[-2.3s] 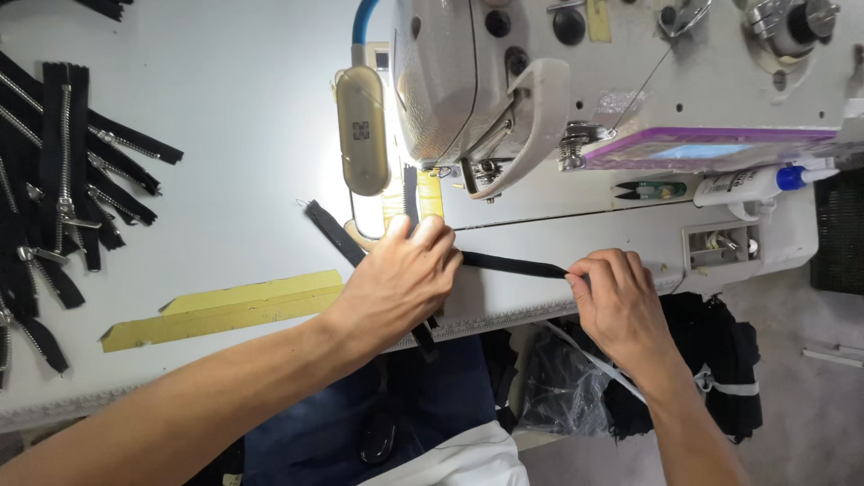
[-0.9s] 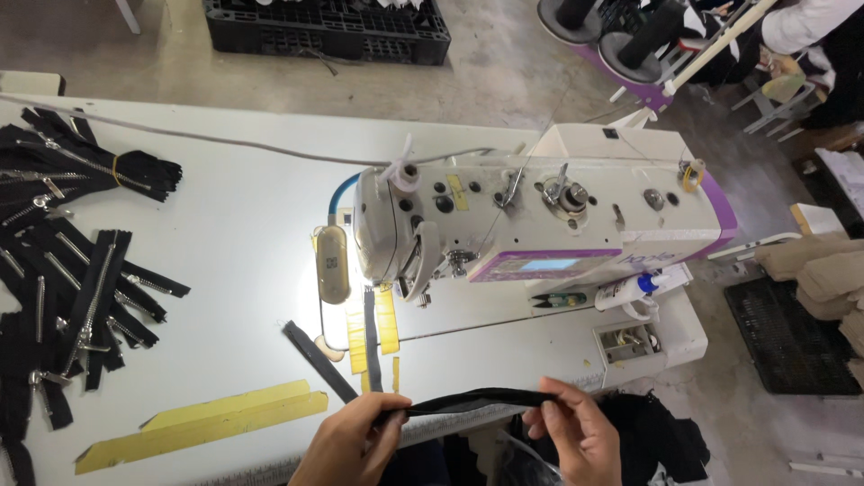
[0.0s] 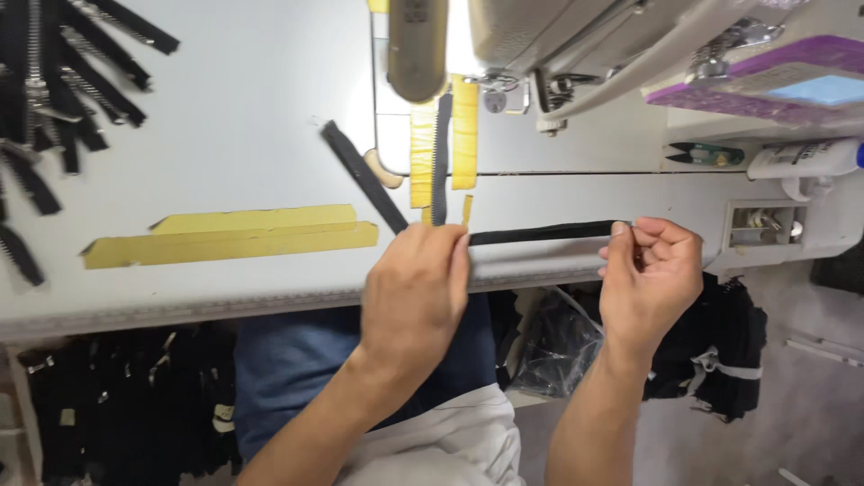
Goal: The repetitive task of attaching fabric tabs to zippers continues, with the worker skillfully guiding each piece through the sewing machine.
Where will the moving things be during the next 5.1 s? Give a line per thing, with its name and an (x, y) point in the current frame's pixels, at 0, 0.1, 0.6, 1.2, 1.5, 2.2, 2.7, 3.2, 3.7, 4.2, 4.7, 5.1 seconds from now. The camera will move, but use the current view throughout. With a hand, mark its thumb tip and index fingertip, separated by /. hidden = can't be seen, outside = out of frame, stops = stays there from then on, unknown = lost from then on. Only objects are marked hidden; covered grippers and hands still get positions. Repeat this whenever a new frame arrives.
black fabric strip: (533, 234) (550, 229) (552, 228) (544, 230) (541, 232) (550, 230) (547, 228) (543, 228) (543, 229) (544, 231) (566, 251) (543, 319)
left hand: (460, 242)/(464, 240) (483, 233)/(484, 231) (491, 248)/(505, 231) (533, 281)/(566, 239) (530, 282)/(529, 235) (514, 269)/(553, 227) (544, 270)/(540, 225) (537, 275)/(528, 228) (524, 274)/(511, 228) (463, 249)/(481, 221) (487, 256)/(478, 249) (453, 295)/(471, 282)
right hand: (623, 235)/(643, 234) (638, 236)/(659, 237) (631, 238)/(619, 232) (600, 287)/(574, 240) (617, 294)/(591, 245) (630, 282)/(608, 247) (631, 279)/(616, 240) (614, 287)/(614, 232) (612, 300)/(594, 234) (615, 253)/(610, 230) (639, 278)/(647, 276) (620, 364)/(612, 344)

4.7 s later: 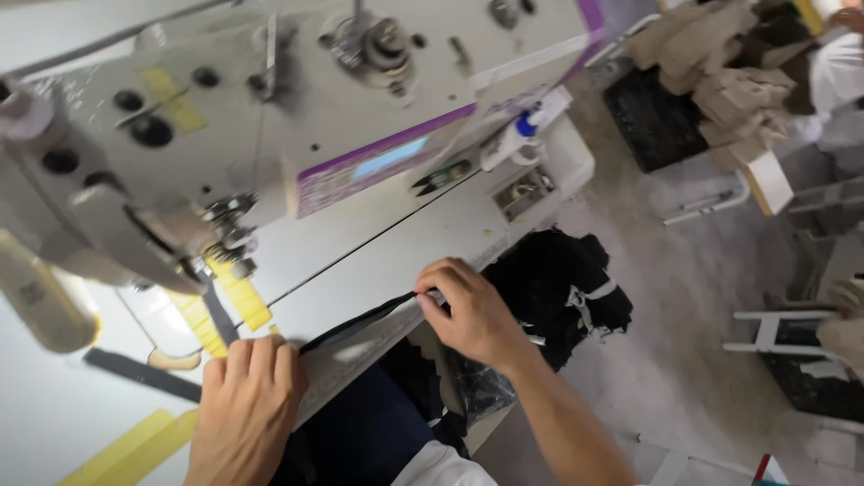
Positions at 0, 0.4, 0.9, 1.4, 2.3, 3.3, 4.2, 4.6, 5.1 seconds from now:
black fabric strip: (354, 323) (340, 400) outside outside (194, 469) (235, 466) outside outside outside
green thread snips: (443, 177) (443, 177) (443, 177) (443, 177) hidden (330, 399) (334, 457) (359, 443) (362, 445)
left hand: (295, 368)/(285, 368) (248, 438)/(257, 416) outside outside (183, 454)/(212, 447) (243, 460)/(254, 446) outside outside outside
right hand: (420, 306)/(421, 302) (426, 389)/(412, 378) outside outside (257, 451)/(253, 445) (307, 421)/(282, 409) outside (297, 481)/outside (311, 483)/(327, 483)

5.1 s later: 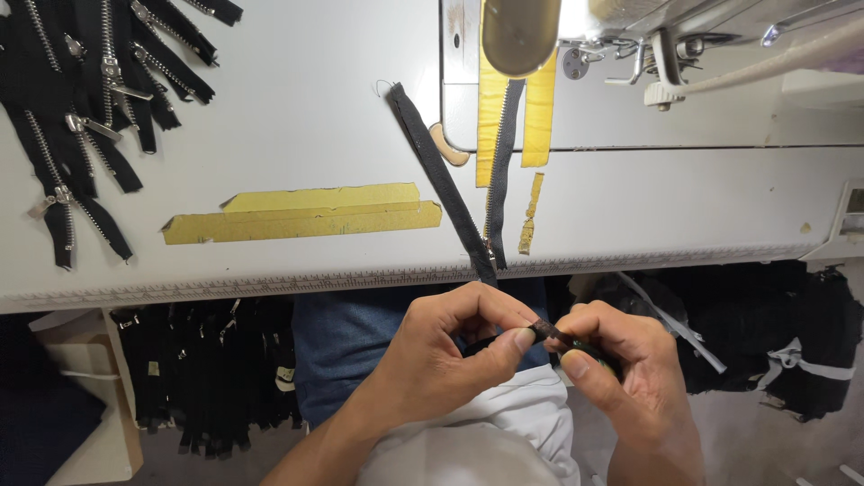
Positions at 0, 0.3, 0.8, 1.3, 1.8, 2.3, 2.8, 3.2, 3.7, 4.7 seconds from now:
black fabric strip: (482, 346) (481, 356) (461, 349) (483, 354) (465, 324) (531, 472) (522, 379) (524, 195) (519, 174) (550, 191)
green thread snips: (583, 350) (576, 353) (560, 335) (570, 346) (725, 193) (747, 191) stops
open black metal zipper: (481, 229) (481, 229) (481, 229) (481, 229) (481, 229) (481, 229) (481, 229) (481, 229) (481, 229) (475, 205)
left hand: (527, 346)/(531, 340) (531, 359)/(524, 359) (510, 351)/(510, 348) (530, 361)/(528, 357) (512, 327)/(521, 321) (522, 459)/(516, 450) (500, 391)/(516, 348) (510, 247)/(516, 249) (527, 244)/(487, 283) (521, 183)/(515, 159)
right hand: (571, 362)/(557, 365) (555, 366)/(547, 367) (545, 360)/(536, 359) (559, 360)/(558, 377) (711, 187)/(732, 164) outside/(505, 468) (536, 408)/(531, 397) (567, 123)/(570, 113) (522, 109)/(536, 72) (585, 141)/(588, 127)

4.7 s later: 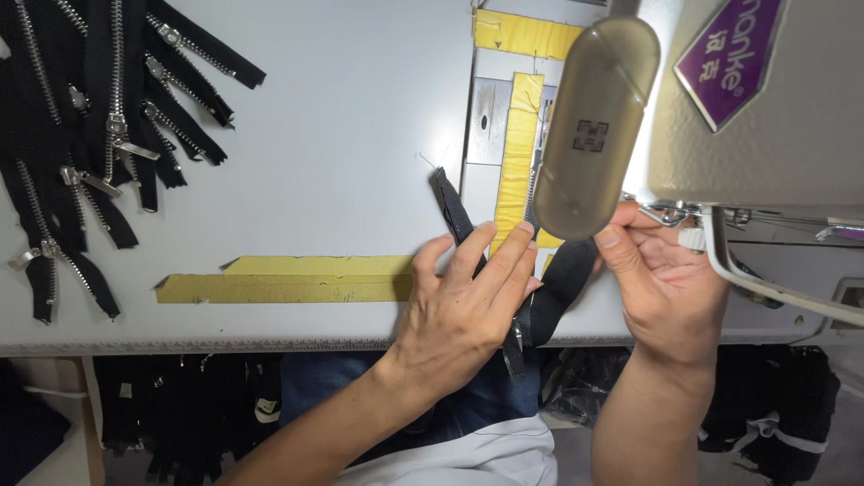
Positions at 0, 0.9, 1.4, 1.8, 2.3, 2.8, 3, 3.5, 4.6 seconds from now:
black fabric strip: (563, 281) (650, 475) (568, 353) (544, 250) (539, 227) (537, 227) (538, 227) (529, 282) (532, 286)
open black metal zipper: (479, 263) (494, 274) (494, 274) (494, 274) (494, 274) (494, 274) (494, 274) (443, 198) (439, 197)
left hand: (537, 279)/(533, 254) outside/(619, 460) (538, 403)/(547, 395) (544, 308)/(534, 281) (546, 294)/(532, 290) (550, 290)/(533, 277) (548, 296)/(535, 282) (522, 206)/(537, 182) (514, 211)/(541, 167)
right hand: (604, 238)/(607, 224) (754, 482)/(770, 458) (624, 309)/(617, 304) (553, 198)/(554, 177) (560, 171)/(560, 170) (560, 172)/(564, 168) (563, 175)/(550, 184) (560, 243)/(583, 266) (579, 229)/(587, 257)

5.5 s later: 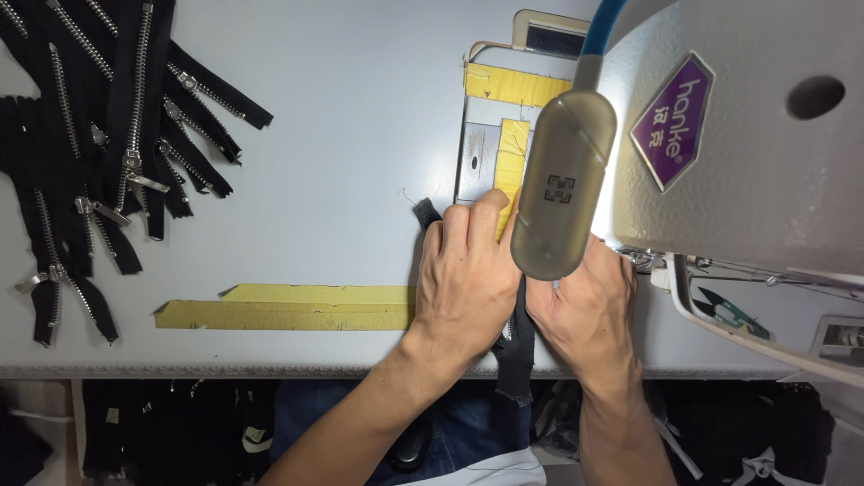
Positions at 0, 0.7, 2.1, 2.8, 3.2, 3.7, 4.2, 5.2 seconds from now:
black fabric strip: (520, 317) (518, 318) (519, 313) (517, 314) (517, 312) (518, 299) (557, 298) (540, 296)
open black metal zipper: (429, 216) (430, 217) (426, 200) (425, 199) (426, 201) (421, 201) (505, 323) (493, 310)
left hand: (500, 232)/(517, 212) (506, 233)/(525, 197) (515, 237)/(528, 202) (518, 237)/(521, 215) (514, 236)/(520, 213) (499, 237)/(518, 208) (505, 242)/(513, 220) (542, 365)/(550, 380)
right hand: (559, 258)/(548, 264) (547, 249)/(550, 246) (551, 247)/(564, 273) (556, 246)/(555, 256) (554, 244)/(560, 265) (504, 336)/(529, 300) (580, 351)/(582, 335) (544, 436)/(541, 413)

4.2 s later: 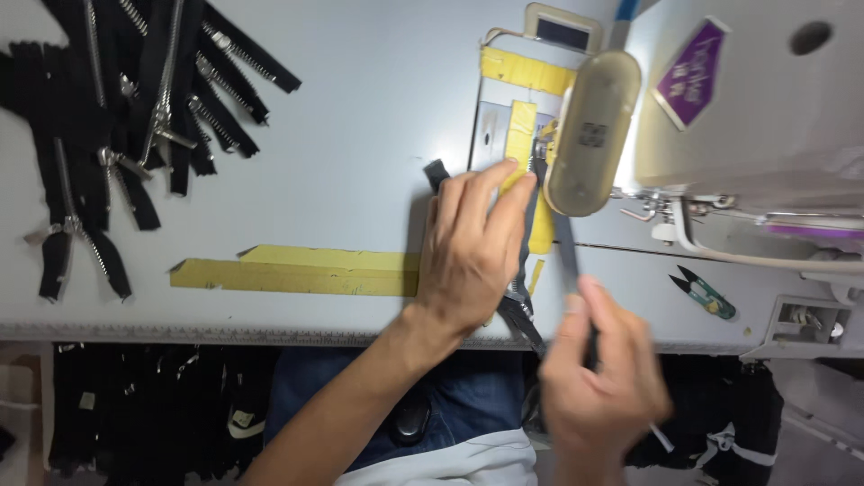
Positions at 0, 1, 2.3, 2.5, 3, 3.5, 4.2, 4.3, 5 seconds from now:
black fabric strip: (567, 257) (548, 259) (543, 265) (542, 264) (542, 262) (541, 268) (535, 267) (534, 266) (543, 272)
left hand: (523, 204)/(532, 182) (551, 320)/(555, 337) (548, 324)/(560, 334) (548, 324)/(558, 333) (546, 325)/(556, 335) (547, 322)/(557, 329) (530, 347)/(530, 346) (529, 345)/(532, 344) (551, 346)/(546, 350)
right hand: (587, 303)/(589, 288) (552, 385)/(550, 362) (559, 378)/(564, 372) (557, 375)/(564, 367) (556, 363)/(560, 370) (549, 383)/(549, 391) (585, 386)/(606, 370) (588, 375)/(593, 357) (550, 374)/(553, 369)

